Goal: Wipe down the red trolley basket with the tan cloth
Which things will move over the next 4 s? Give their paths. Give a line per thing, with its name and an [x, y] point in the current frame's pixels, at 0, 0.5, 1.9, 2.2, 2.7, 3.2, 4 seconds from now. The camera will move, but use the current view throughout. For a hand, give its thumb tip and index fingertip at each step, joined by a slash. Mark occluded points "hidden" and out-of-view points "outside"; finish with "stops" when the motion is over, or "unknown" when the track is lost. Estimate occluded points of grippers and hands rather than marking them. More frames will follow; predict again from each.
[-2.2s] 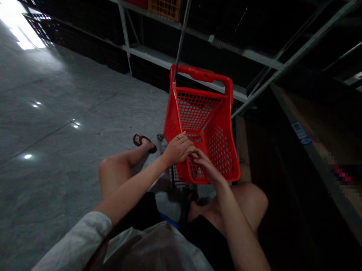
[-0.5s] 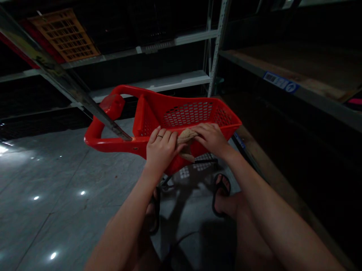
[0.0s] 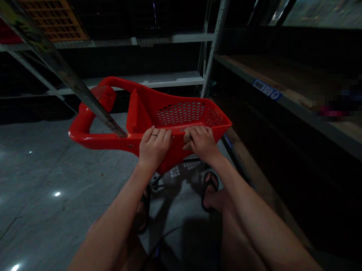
red shopping trolley: [164, 123] [162, 125] [157, 127] [152, 127] [150, 118] [147, 116] [157, 125]
tan cloth: [187, 140] [195, 144] [220, 136] [202, 147] [192, 141] [191, 126] [167, 161]
left hand: [170, 136]/[170, 135] [164, 141]/[169, 137] [161, 138]/[163, 136] [158, 137]/[161, 137] [156, 130]/[160, 130] [149, 125]/[151, 125] [149, 134]/[157, 126]
right hand: [190, 139]/[185, 131] [199, 138]/[193, 135] [212, 144]/[218, 138] [197, 148]/[204, 145] [191, 144]/[196, 141] [186, 134]/[190, 131] [165, 167]/[162, 166]

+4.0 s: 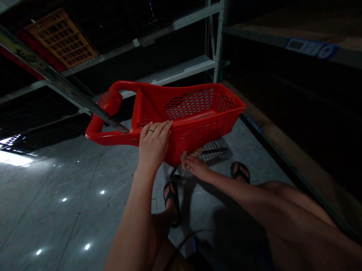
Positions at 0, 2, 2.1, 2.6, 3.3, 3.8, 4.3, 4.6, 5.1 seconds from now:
red shopping trolley: [175, 122] [174, 129] [168, 130] [170, 130] [173, 119] [176, 118] [173, 114] [173, 118] [170, 117]
tan cloth: [189, 157] [105, 137] [53, 91] [159, 146] [195, 122] [186, 127] [189, 126] [205, 126] [198, 119]
left hand: [169, 132]/[175, 122] [149, 139]/[144, 127] [145, 139]/[137, 127] [143, 139]/[134, 126] [153, 128]/[130, 121] [163, 134]/[144, 113] [178, 129]/[181, 116] [169, 128]/[172, 114] [164, 125]/[169, 117]
right hand: [189, 163]/[186, 163] [84, 99]/[88, 89] outside/[13, 23] [162, 132]/[150, 129] [200, 122]/[194, 117] [192, 125]/[181, 117] [195, 130]/[190, 126] [206, 132]/[203, 129] [191, 132]/[193, 129]

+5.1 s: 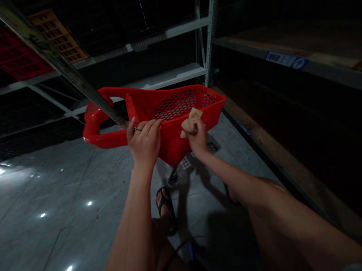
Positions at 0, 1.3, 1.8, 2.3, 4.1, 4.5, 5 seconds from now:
red shopping trolley: [164, 120] [158, 122] [156, 123] [166, 122] [183, 116] [178, 123] [181, 131]
tan cloth: [191, 122] [147, 126] [172, 157] [183, 152] [200, 120] [157, 120] [114, 51]
left hand: [159, 128]/[164, 120] [121, 135]/[119, 127] [113, 138]/[90, 122] [166, 126]/[164, 110] [190, 136]/[194, 124] [121, 127]/[128, 137] [148, 135]/[150, 140]
right hand: [185, 135]/[187, 132] [142, 143]/[134, 135] [176, 165]/[169, 163] [187, 155]/[183, 153] [198, 124]/[198, 119] [155, 116]/[149, 110] outside

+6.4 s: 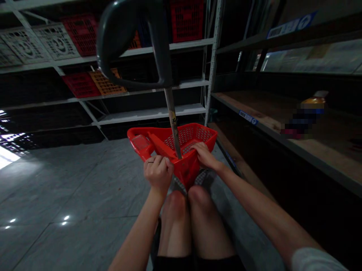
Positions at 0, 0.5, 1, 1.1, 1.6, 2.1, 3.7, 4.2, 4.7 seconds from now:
red shopping trolley: [176, 151] [178, 156] [182, 151] [181, 148] [176, 144] [173, 156] [180, 159] stops
tan cloth: [192, 149] [186, 185] [199, 174] [201, 171] [194, 169] [205, 163] [217, 172] [242, 154] [221, 154]
left hand: [166, 159]/[168, 165] [176, 161]/[172, 164] [169, 154]/[166, 162] [170, 153]/[167, 161] [187, 149]/[182, 155] [184, 151]/[186, 146] [161, 153]/[158, 160] [169, 153]/[165, 159] [167, 152]/[165, 158]
right hand: [198, 153]/[190, 150] [191, 175]/[193, 160] unknown

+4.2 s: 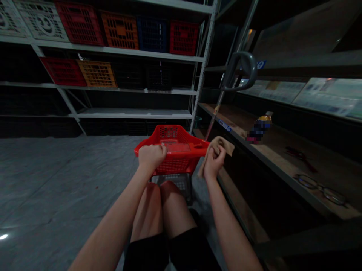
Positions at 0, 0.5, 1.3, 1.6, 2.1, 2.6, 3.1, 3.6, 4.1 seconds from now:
tan cloth: [218, 149] [203, 149] [186, 160] [199, 144] [198, 116] [196, 127] [193, 143] [196, 142] [191, 146]
left hand: [162, 145]/[156, 151] [161, 143]/[156, 150] [158, 144]/[154, 152] [159, 144]/[156, 152] [159, 144]/[156, 152] [159, 144]/[155, 152] [161, 142]/[156, 149] [159, 144]/[154, 150] [147, 147]/[151, 150]
right hand: [212, 149]/[215, 144] [209, 145]/[203, 143] [184, 151]/[182, 141] [209, 131]/[208, 126] [202, 113]/[202, 107] unknown

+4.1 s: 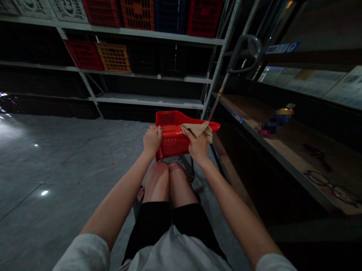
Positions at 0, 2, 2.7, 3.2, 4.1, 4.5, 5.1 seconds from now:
red shopping trolley: [175, 134] [164, 125] [160, 121] [153, 122] [156, 126] stops
tan cloth: [199, 131] hidden [193, 114] [179, 120] [183, 124] [176, 140] [186, 132]
left hand: [159, 128]/[161, 132] [188, 125]/[187, 132] [166, 122]/[165, 125] [166, 123]/[165, 125] [164, 130]/[163, 131] stops

